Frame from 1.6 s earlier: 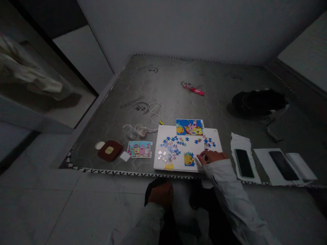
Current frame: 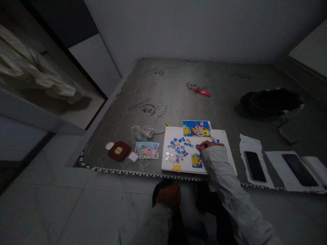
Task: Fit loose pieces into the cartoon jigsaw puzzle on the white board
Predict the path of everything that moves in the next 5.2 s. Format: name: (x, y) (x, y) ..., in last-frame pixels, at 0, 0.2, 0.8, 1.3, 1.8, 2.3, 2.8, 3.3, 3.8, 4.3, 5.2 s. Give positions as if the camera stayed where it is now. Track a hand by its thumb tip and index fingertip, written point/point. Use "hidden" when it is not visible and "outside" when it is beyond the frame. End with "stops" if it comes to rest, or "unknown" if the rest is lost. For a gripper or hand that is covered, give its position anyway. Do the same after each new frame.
right hand: (197, 147)/(201, 148) (198, 147)/(201, 148) (197, 147)/(201, 148) (197, 144)/(200, 147) (179, 162)/(178, 158) (181, 157)/(178, 154) (178, 158)/(178, 155) (180, 158)/(179, 156) (173, 155)/(172, 153) (173, 153)/(174, 153) (171, 153)/(169, 153)

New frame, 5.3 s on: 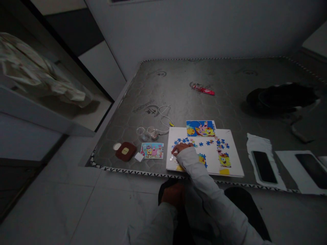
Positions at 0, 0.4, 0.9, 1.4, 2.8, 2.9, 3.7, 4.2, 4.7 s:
right hand: (175, 153)/(174, 153) (175, 154)/(173, 152) (175, 153)/(174, 152) (174, 155)/(171, 151) (178, 153)/(176, 150) (176, 153)/(174, 152) (186, 157)/(185, 155) (185, 174)/(185, 172) (179, 163)/(178, 160)

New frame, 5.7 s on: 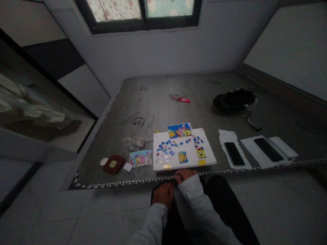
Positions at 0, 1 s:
left hand: (170, 189)/(173, 191) (163, 194)/(169, 196)
right hand: (177, 177)/(176, 177) (202, 150)/(201, 151)

